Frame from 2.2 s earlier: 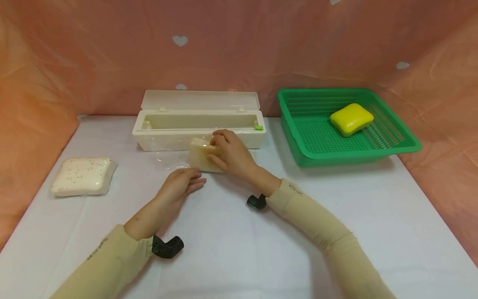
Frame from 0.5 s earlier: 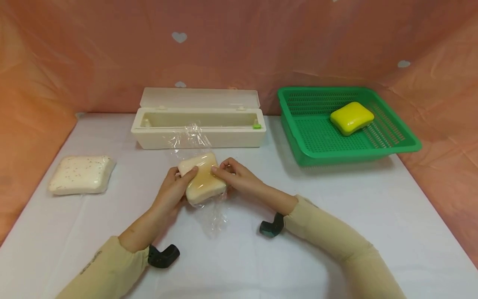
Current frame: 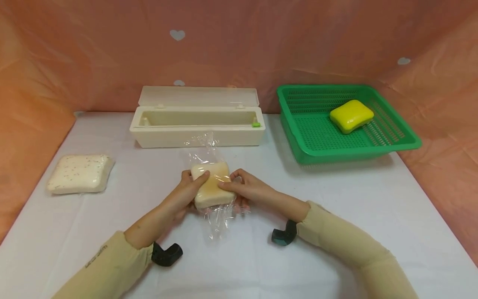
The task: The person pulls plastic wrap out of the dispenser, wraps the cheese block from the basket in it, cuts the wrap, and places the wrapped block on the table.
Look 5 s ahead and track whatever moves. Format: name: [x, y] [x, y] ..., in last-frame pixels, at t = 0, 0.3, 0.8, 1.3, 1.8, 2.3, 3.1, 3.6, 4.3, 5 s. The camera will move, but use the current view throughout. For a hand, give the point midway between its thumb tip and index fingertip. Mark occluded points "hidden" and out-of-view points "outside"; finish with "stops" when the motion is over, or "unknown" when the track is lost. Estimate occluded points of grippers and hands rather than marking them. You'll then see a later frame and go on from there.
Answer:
left hand: [200, 172] [199, 175] [194, 165] [200, 164] [202, 166] [196, 172] [200, 191] [201, 192] [209, 190] [207, 184]
right hand: [222, 185] [224, 188] [221, 166] [215, 162] [216, 165] [218, 165] [220, 187] [216, 192] [213, 191] [215, 184]

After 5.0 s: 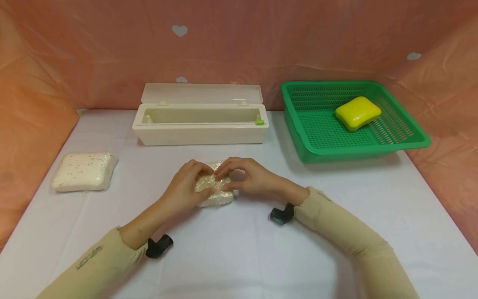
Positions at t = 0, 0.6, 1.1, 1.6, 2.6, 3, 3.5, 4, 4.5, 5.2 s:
pink speckled cheese block: [214, 184] [212, 183] [213, 175] [202, 171] [160, 171] [149, 170] stops
clear plastic wrap sheet: [214, 184] [212, 183] [213, 175] [202, 171] [160, 171] [149, 170] stops
left hand: [209, 182] [217, 199] [206, 178] [183, 163] [130, 157] [123, 157] [125, 156] [131, 145] [158, 137] [170, 119]
right hand: [217, 182] [218, 169] [220, 164] [215, 161] [177, 164] [166, 164] [164, 164] [179, 162] [214, 141] [239, 123]

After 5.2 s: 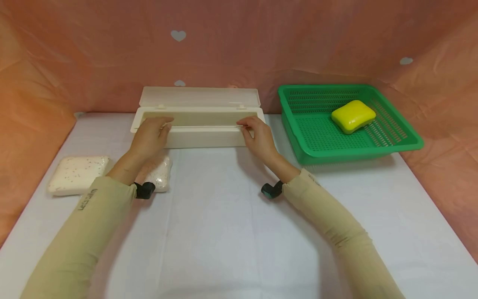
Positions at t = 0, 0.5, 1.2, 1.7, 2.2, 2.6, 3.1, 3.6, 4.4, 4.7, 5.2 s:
clear plastic wrap sheet: [205, 126] [208, 127] [211, 123] [212, 121] [212, 121] [213, 120] [207, 122] [201, 121] [205, 116] [196, 112] [195, 108]
left hand: [168, 121] [171, 125] [179, 124] [181, 122] [178, 118] [193, 120] [169, 118] [152, 110] [152, 105] [138, 99] [128, 91]
right hand: [236, 126] [239, 127] [238, 118] [242, 110] [242, 112] [239, 110] [239, 116] [241, 123] [245, 107] [237, 100] [242, 94]

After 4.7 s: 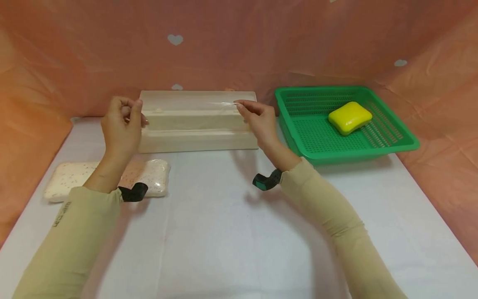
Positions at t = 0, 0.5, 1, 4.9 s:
clear plastic wrap sheet: [194, 115] [193, 111] [189, 104] [192, 165]
left hand: [137, 103] [127, 95] [111, 82] unknown
right hand: [234, 102] [239, 97] [240, 85] [251, 157]

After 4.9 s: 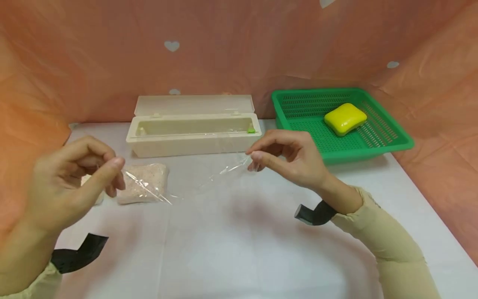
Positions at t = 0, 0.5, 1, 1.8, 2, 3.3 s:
clear plastic wrap sheet: [190, 168] [205, 191] [205, 193] [204, 194] [202, 194] [202, 200]
right hand: [249, 159] [257, 205] [254, 223] [257, 242] [258, 244] [272, 184]

